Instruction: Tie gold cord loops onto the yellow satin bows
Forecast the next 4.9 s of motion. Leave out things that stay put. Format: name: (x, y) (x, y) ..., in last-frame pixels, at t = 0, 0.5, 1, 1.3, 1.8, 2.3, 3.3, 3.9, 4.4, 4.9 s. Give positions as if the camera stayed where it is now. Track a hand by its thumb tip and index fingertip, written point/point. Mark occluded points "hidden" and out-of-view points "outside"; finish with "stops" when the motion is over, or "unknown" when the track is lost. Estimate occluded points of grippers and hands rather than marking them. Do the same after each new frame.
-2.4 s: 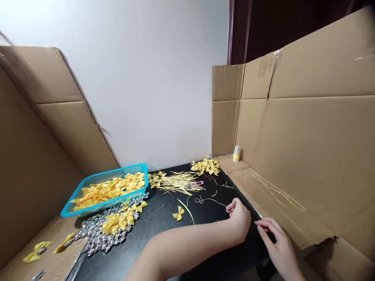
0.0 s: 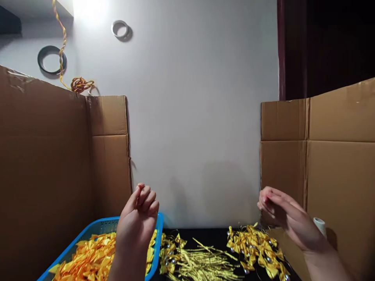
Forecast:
yellow thread with needle: (208, 211) (190, 228) (197, 205) (194, 206) (193, 200) (201, 237) (207, 208) (212, 245) (221, 231) (214, 225)
left hand: (143, 189)/(139, 191) (182, 186)/(177, 195) (155, 188)/(151, 193) (153, 188)/(149, 192) (149, 188)/(146, 191) (176, 185)/(170, 194) (170, 189)/(173, 188) (194, 221)/(193, 221) (220, 217)/(224, 225) (217, 201)/(224, 205)
right hand: (265, 192)/(267, 205) (194, 234)/(199, 259) (246, 196)/(239, 205) (246, 198)/(237, 192) (234, 206)/(228, 188) (235, 197)/(240, 181) (238, 206)/(237, 212) (236, 216)/(238, 229) (226, 217)/(226, 228) (226, 207)/(223, 215)

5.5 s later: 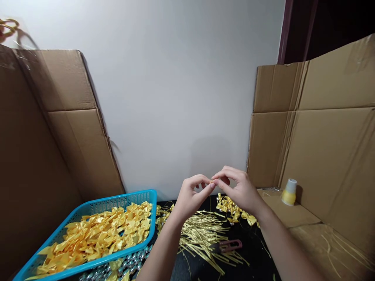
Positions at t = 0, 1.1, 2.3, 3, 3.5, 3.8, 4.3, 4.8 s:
yellow thread with needle: (210, 195) (205, 184) (201, 193) (200, 190) (200, 190) (200, 190) (202, 191) (209, 184)
left hand: (215, 183)/(216, 191) (207, 179)/(206, 188) (204, 188)/(202, 201) (201, 187)/(197, 197) (201, 187)/(197, 196) (203, 188)/(197, 198) (204, 185)/(203, 191) (209, 185)/(208, 180)
right hand: (215, 178)/(213, 182) (208, 180)/(211, 184) (204, 181)/(205, 186) (206, 188)/(209, 190) (204, 189)/(202, 187) (202, 191)/(204, 191) (205, 183)/(209, 190) (212, 177)/(215, 183)

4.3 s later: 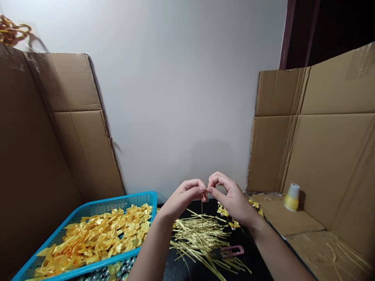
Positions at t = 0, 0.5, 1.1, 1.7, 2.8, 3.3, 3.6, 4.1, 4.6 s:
yellow thread with needle: (204, 194) (211, 187) (210, 185) (211, 187) (210, 186) (211, 187) (209, 188) (205, 188) (212, 189)
left hand: (206, 188)/(205, 194) (212, 188)/(210, 183) (208, 186)/(206, 189) (211, 185)/(206, 192) (213, 187)/(206, 194) (211, 191)/(203, 195) (209, 192)/(201, 197) (202, 194)/(197, 194) (218, 193)/(217, 190)
right hand: (207, 186)/(211, 193) (214, 180)/(217, 186) (218, 176)/(216, 180) (214, 179)/(212, 180) (209, 183)/(211, 184) (217, 178)/(217, 180) (217, 180)/(214, 181) (215, 181)/(212, 183) (210, 184)/(213, 186)

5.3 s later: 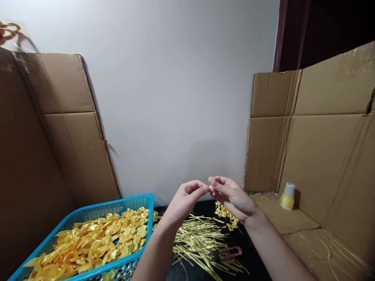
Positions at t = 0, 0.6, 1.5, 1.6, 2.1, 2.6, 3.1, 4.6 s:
left hand: (210, 186)/(210, 194) (210, 187)/(209, 195) (206, 186)/(202, 195) (206, 186)/(202, 195) (203, 185)/(200, 193) (202, 184)/(196, 193) (203, 187)/(199, 196) (203, 182)/(205, 191)
right hand: (211, 182)/(211, 183) (212, 183)/(212, 183) (204, 191)/(206, 181) (205, 188)/(207, 184) (215, 185)/(214, 185) (220, 182)/(218, 178) (214, 187)/(212, 188) (220, 221)/(216, 212)

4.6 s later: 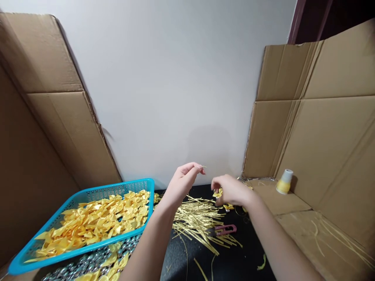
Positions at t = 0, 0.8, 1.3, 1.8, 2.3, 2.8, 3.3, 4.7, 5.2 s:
yellow thread with needle: (202, 170) (200, 164) (203, 165) (207, 170) (209, 171) (209, 172) (207, 172) (264, 180) hidden
pink thread snips: (225, 229) (228, 198) (224, 165) (222, 174) (223, 175) (223, 177) (211, 183) hidden (207, 207)
left hand: (202, 167)/(203, 176) (199, 163)/(204, 172) (205, 165)/(211, 171) (212, 172)/(218, 174) (211, 174)/(217, 178) (211, 173)/(215, 180) (210, 172)/(215, 179) (235, 188)/(249, 201) (208, 225)/(216, 235)
right hand: (217, 203)/(213, 195) (226, 208)/(229, 201) (219, 166)/(216, 176) (215, 180)/(229, 189) (214, 182)/(227, 189) (215, 181)/(228, 190) (204, 184)/(207, 185) (310, 151)/(312, 153) unknown

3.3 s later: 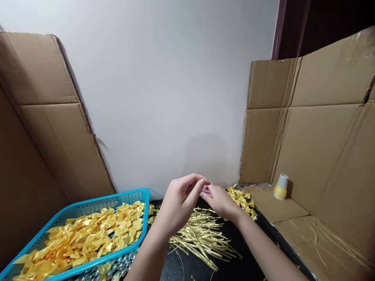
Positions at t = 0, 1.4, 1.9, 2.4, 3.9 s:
yellow thread with needle: (203, 180) (258, 187) hidden hidden (230, 268)
pink thread snips: (207, 191) hidden (205, 216) stops
left hand: (205, 180)/(211, 187) (229, 196)/(243, 209) (205, 237)/(213, 248) outside outside
right hand: (201, 192)/(204, 193) (300, 156)/(301, 158) unknown

